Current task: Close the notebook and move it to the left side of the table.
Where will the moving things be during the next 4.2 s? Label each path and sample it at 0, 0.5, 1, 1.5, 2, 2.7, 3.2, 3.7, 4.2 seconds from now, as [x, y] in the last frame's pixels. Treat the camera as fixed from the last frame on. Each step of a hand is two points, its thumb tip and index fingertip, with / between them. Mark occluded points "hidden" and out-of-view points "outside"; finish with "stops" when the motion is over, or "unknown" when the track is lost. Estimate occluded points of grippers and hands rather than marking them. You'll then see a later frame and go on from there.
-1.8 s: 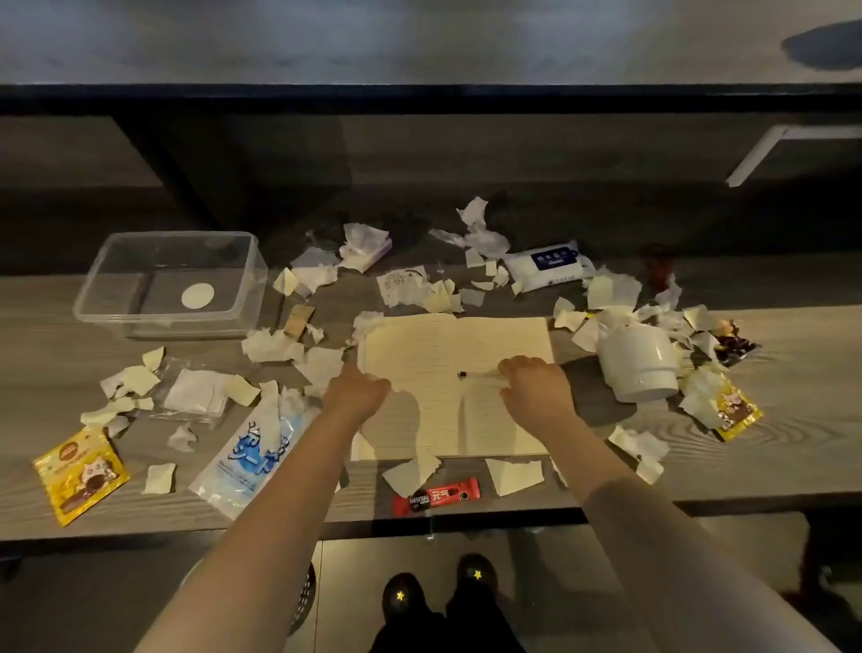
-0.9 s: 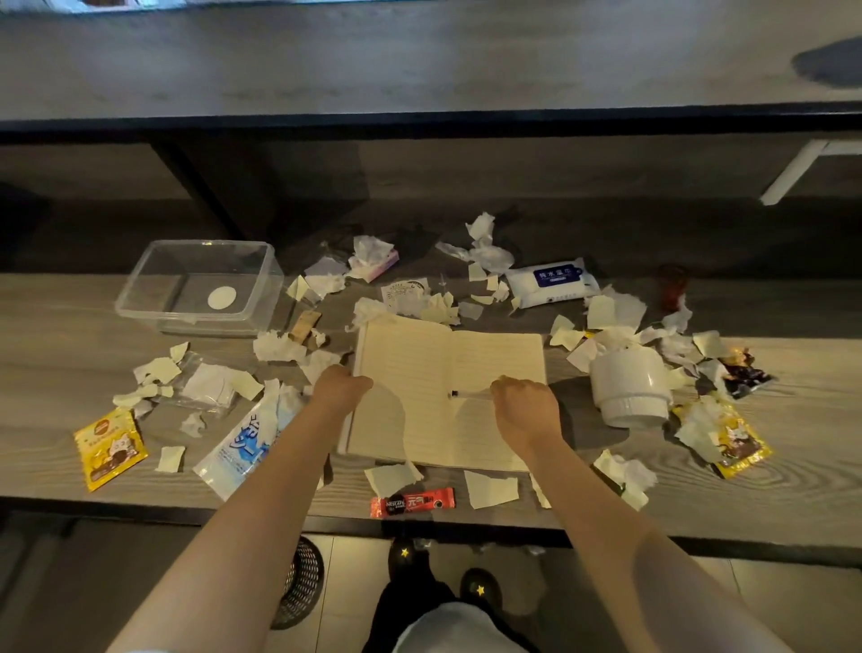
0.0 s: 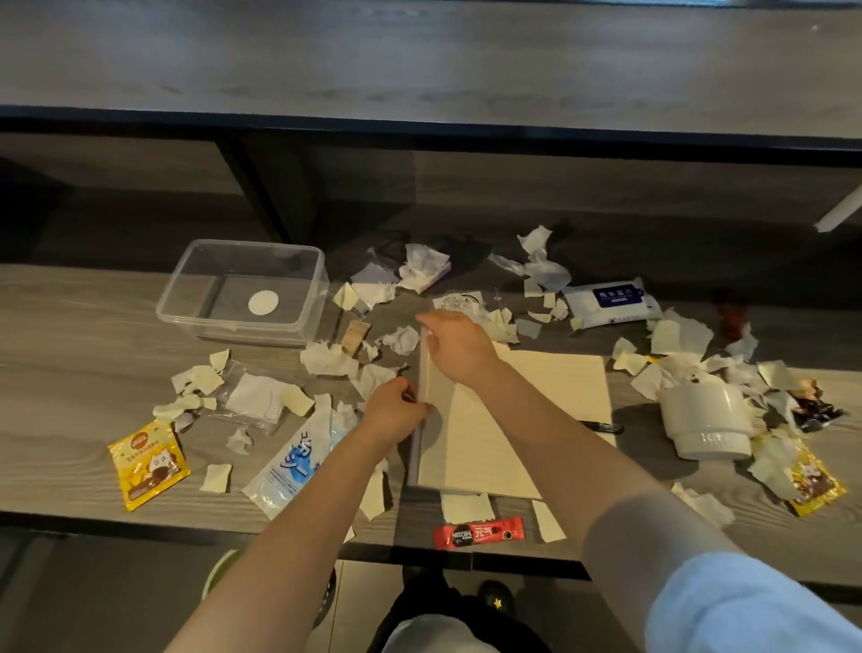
pastel puppy notebook: [512, 420] [544, 431] [558, 418] [540, 422] [547, 436] [392, 555] [145, 562] [36, 459] [59, 444]
left hand: [428, 406]/[419, 404] [508, 371]/[511, 388] [493, 426]/[494, 426] [499, 406]/[487, 411] [532, 403]/[507, 379] [375, 487]/[367, 463] [141, 516]/[139, 493] [45, 435]/[25, 419] [45, 428]/[32, 408]
right hand: [433, 335]/[419, 315] [536, 366]/[517, 364] [576, 409]/[580, 377] [570, 424]/[572, 398] [573, 415]/[578, 386] [439, 487]/[457, 447] [203, 492]/[206, 456] [80, 458]/[73, 398] [84, 465]/[82, 425]

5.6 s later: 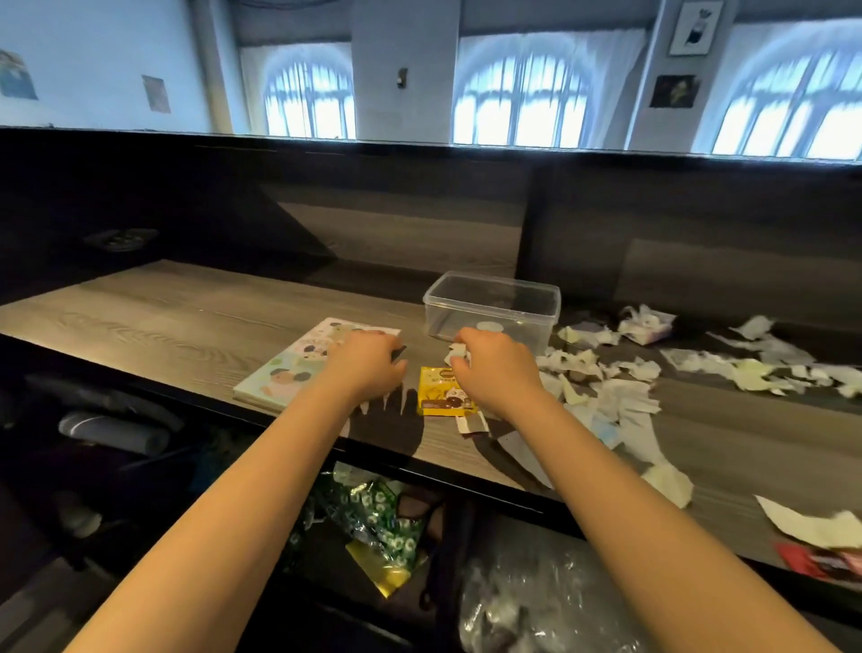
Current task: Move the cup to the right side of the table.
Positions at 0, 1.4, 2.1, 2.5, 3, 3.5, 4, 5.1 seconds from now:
left hand: [405, 357]/[398, 346] outside outside outside outside outside outside outside
right hand: [453, 349]/[455, 339] outside outside outside outside outside outside outside

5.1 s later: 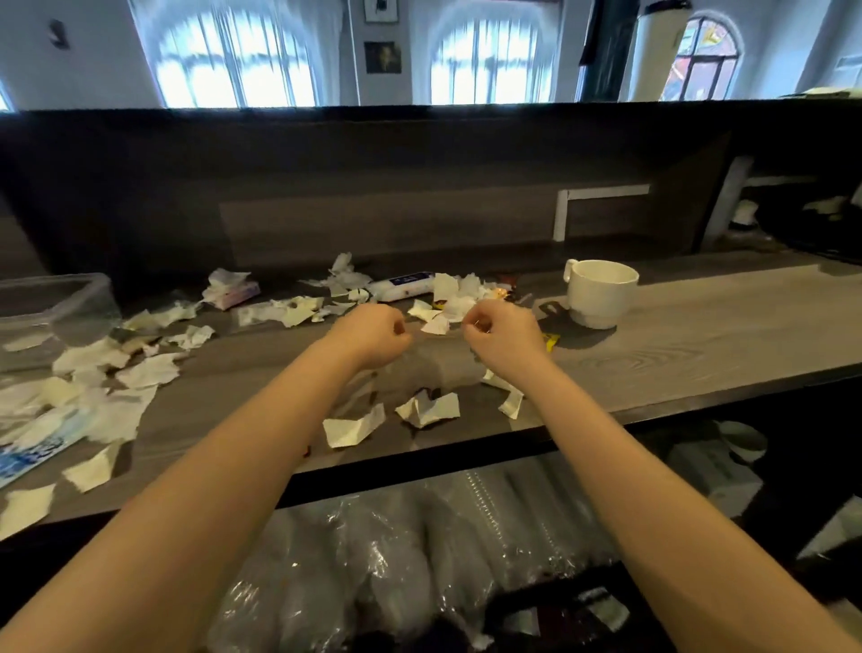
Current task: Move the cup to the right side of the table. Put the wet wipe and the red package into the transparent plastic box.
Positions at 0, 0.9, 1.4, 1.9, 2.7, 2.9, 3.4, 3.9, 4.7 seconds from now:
wet wipe pack with navy label: [401, 287] [386, 289] [385, 267] [225, 311] [164, 405] [145, 411] [124, 397] outside outside
red coffee sachet: [221, 451] [221, 451] [221, 451] [221, 451] [83, 499] [92, 498] outside outside outside
left hand: [410, 333]/[401, 337] [293, 310]/[289, 300] [297, 315]/[293, 300] [199, 273]/[239, 289] [124, 380]/[147, 377] [111, 388]/[127, 386] [90, 386]/[81, 367] outside outside
right hand: [467, 323]/[461, 325] [380, 304]/[392, 269] [405, 285]/[398, 260] [245, 314]/[219, 291] [235, 469]/[243, 453] [246, 460]/[248, 448] [219, 376]/[208, 352] outside/[23, 349] outside/[10, 229]

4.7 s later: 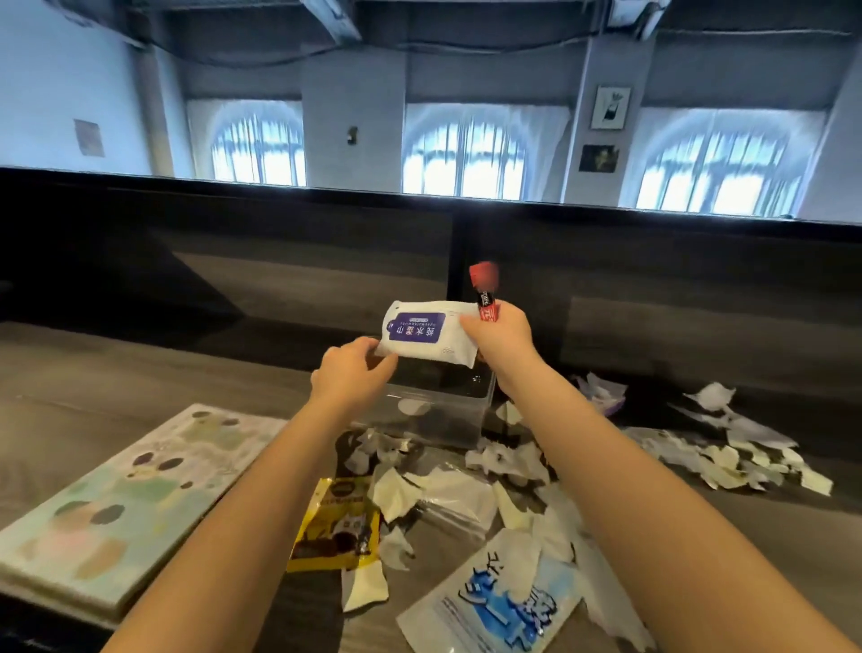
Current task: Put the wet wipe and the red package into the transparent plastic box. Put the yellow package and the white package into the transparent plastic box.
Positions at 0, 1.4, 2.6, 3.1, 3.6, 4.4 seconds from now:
wet wipe pack with navy label: [430, 331] [419, 418] stops
yellow snack packet: [335, 524] [335, 524] [337, 518] [329, 515] [321, 508] [538, 529]
white packet with blue lettering: [496, 599] [496, 599] [502, 585] [517, 587] [483, 585] [688, 475]
left hand: [395, 352]/[380, 344] [391, 372]/[377, 349] [350, 524]/[317, 446] [322, 509]/[284, 440] [318, 507]/[279, 458] [549, 501]/[551, 478]
right hand: [462, 315]/[469, 307] [431, 369]/[420, 350] [462, 589]/[457, 546] outside/[523, 546] [504, 574]/[491, 578] [659, 374]/[673, 371]

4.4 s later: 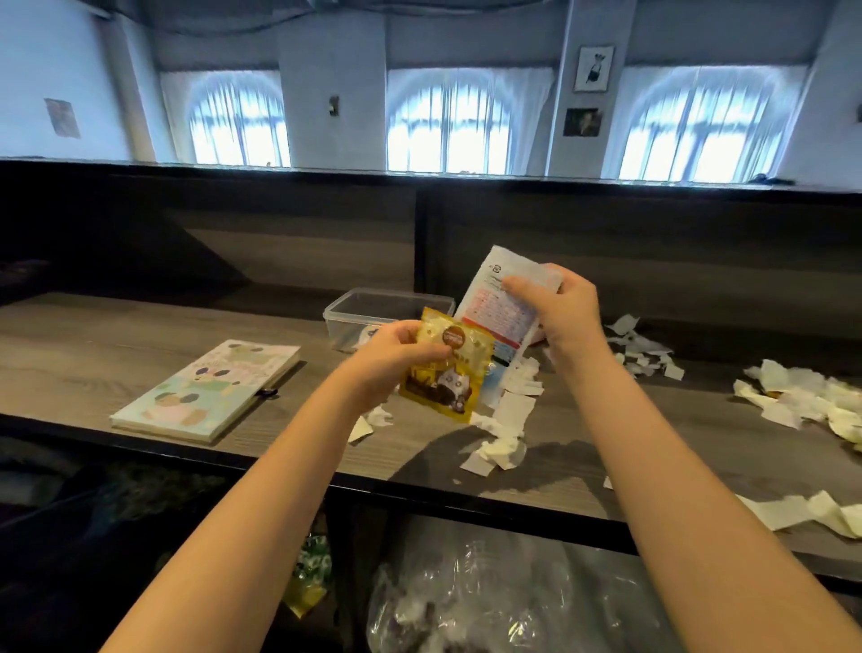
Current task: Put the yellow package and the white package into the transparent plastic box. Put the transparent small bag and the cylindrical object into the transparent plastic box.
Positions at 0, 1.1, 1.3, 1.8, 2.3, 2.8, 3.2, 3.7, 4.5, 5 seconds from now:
yellow snack packet: [446, 365] [333, 260] [334, 269] [373, 258] [414, 279] [432, 336] stops
white packet with blue lettering: [502, 316] [387, 263] [382, 308] [393, 323] hidden hidden hidden hidden hidden hidden
small transparent bag with white contents: [418, 385] [418, 385] [418, 385] [418, 385] [418, 385] [418, 385] [418, 385] [429, 383] [433, 382] [432, 367]
left hand: [451, 349]/[455, 340] [328, 248]/[331, 246] [327, 257]/[329, 254] [367, 261]/[361, 258] [382, 325]/[378, 317] [389, 319]/[387, 316] [391, 322]/[384, 307] [425, 394]/[423, 374] [422, 393]/[415, 387] [427, 373]/[418, 383]
right hand: [505, 276]/[512, 274] [404, 266]/[408, 267] [406, 304]/[406, 301] [380, 262]/[378, 262] [418, 265]/[412, 256] [420, 318]/[416, 316] [414, 299]/[411, 293] [509, 335]/[513, 313] [504, 337]/[498, 341] [462, 370]/[452, 358]

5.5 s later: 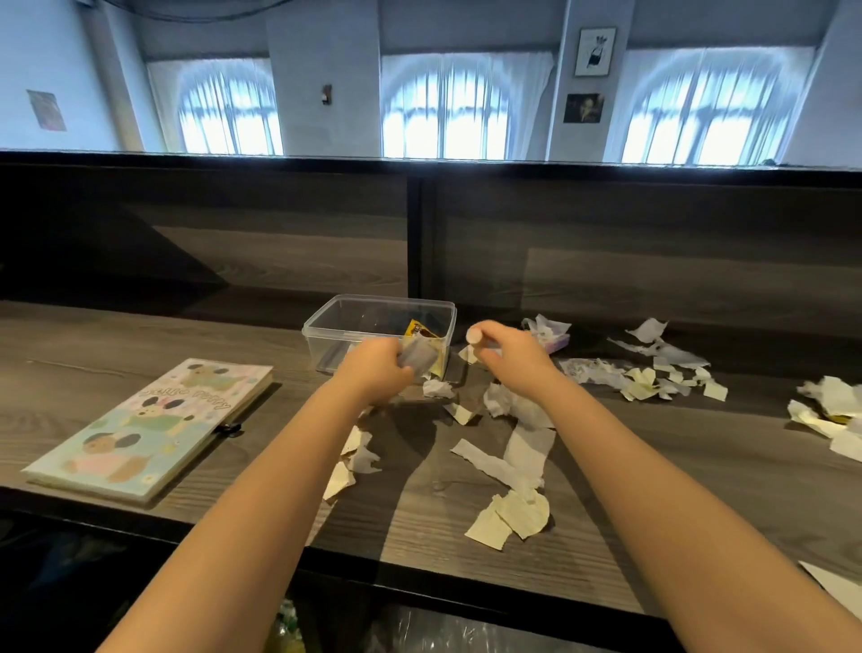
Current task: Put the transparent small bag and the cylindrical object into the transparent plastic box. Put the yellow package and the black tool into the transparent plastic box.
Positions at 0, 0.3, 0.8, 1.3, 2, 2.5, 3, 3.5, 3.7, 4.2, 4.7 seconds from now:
small transparent bag with white contents: [418, 355] [390, 291] [406, 296] [424, 332] hidden hidden [438, 345] hidden hidden hidden hidden
tan cylindrical tube: [477, 338] [481, 290] [462, 283] [458, 289] [366, 340] [380, 351] [380, 351] [380, 351] [380, 351] hidden hidden
left hand: [409, 365]/[406, 367] [387, 281]/[379, 270] [398, 280]/[396, 266] [409, 316]/[402, 312] [342, 327]/[344, 312] [369, 335]/[365, 316] [543, 388]/[528, 379] [814, 510]/[786, 485] [850, 524]/[807, 511] [828, 498]/[797, 507] [833, 432]/[806, 421]
right hand: [477, 344]/[467, 332] [474, 295]/[473, 290] [459, 274]/[461, 279] [452, 281]/[455, 281] [374, 328]/[358, 330] [416, 318]/[408, 319] [631, 390]/[617, 380] outside outside outside outside

